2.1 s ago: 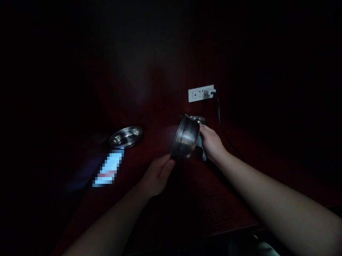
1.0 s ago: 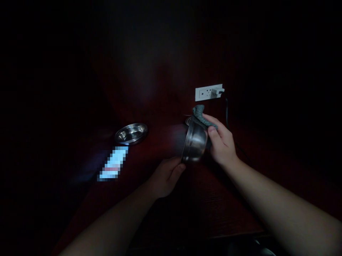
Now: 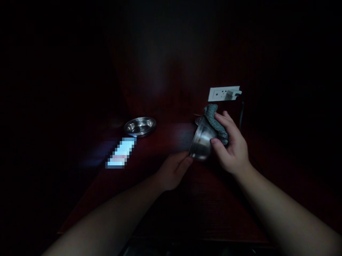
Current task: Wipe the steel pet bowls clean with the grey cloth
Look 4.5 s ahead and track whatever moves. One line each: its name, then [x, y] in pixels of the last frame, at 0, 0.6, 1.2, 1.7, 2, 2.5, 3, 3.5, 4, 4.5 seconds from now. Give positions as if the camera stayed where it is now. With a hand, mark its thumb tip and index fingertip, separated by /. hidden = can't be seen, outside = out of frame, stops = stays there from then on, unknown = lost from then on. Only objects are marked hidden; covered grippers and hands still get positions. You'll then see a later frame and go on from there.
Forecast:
deep steel bowl: [203, 140] [202, 140] [189, 133] [178, 130] [173, 129] [169, 129] [170, 127] [171, 125] [185, 129] [207, 142]
grey cloth: [216, 124] [214, 124] [192, 136] [188, 138] [186, 138] [186, 142] [190, 148] [197, 151] [205, 148] [216, 160]
left hand: [193, 158]/[202, 160] [194, 158]/[201, 165] [188, 152]/[192, 157] [187, 148]/[191, 141] [188, 148]/[188, 137] [181, 142]/[181, 134] [175, 137]/[178, 133] [178, 139]/[182, 133] [186, 150]/[194, 145] [198, 170]/[201, 177]
right hand: [211, 140]/[215, 116] [216, 137]/[212, 119] [198, 154]/[186, 141] [196, 155]/[183, 144] [195, 155]/[183, 144] [195, 155]/[181, 146] [192, 152]/[183, 144] [195, 142]/[187, 142] [203, 133]/[201, 136] [207, 131]/[207, 135]

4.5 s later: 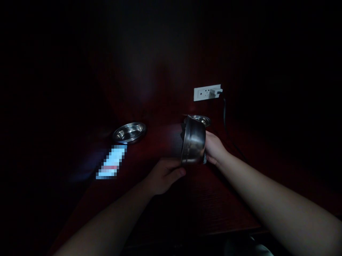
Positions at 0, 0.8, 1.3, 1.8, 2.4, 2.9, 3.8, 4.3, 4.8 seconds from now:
deep steel bowl: [193, 142] [195, 143] [194, 142] [189, 142] [168, 133] [162, 135] [177, 136] [187, 140] [192, 141]
grey cloth: [205, 157] [196, 118] [196, 117] [188, 124] [171, 138] [173, 137] [191, 132] [201, 151] [204, 158]
left hand: [187, 170]/[192, 176] [190, 173]/[199, 170] [189, 171]/[193, 173] [186, 163]/[186, 173] [175, 150]/[179, 144] [169, 144]/[172, 135] [179, 157]/[185, 149] [185, 167]/[195, 158] [188, 172]/[198, 161]
right hand: [194, 130]/[194, 134] [204, 124]/[198, 122] [205, 124]/[198, 118] [198, 133]/[188, 125] [185, 151]/[172, 145] [184, 152]/[171, 144] [192, 131]/[188, 125] [196, 128]/[190, 132] [198, 127]/[191, 127]

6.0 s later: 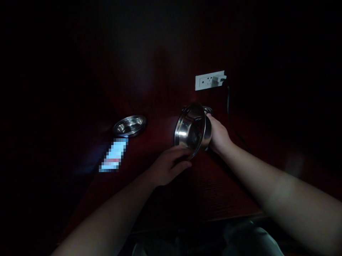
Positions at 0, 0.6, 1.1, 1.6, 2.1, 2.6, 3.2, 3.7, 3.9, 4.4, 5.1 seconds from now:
grey cloth: hidden [202, 113] [195, 110] stops
right hand: [206, 113]/[198, 117] [207, 114]/[196, 113] [204, 117]/[194, 113] [203, 118]/[195, 114] [202, 118]/[194, 114] [201, 118]/[194, 115] stops

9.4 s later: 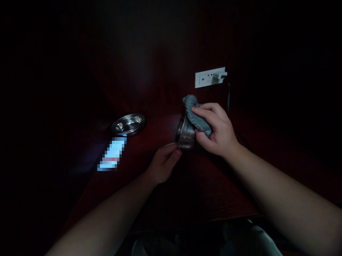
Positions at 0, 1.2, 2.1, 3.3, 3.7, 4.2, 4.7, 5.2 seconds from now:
deep steel bowl: [188, 132] [187, 127] [179, 128] [156, 125] [156, 124] [182, 121] [194, 129] [195, 130]
grey cloth: [196, 117] [199, 115] [185, 122] [171, 132] [179, 127] [199, 137] [199, 122] [200, 108]
left hand: [182, 151]/[191, 147] [182, 150]/[193, 147] [178, 144]/[188, 147] [166, 131]/[169, 122] [159, 128]/[164, 121] [183, 151]/[192, 141] [189, 161]/[195, 160] [190, 163]/[199, 159]
right hand: [195, 132]/[190, 111] [193, 135]/[192, 106] [187, 138]/[181, 117] [181, 146]/[167, 132] [185, 140]/[175, 125] [193, 120]/[190, 125] unknown

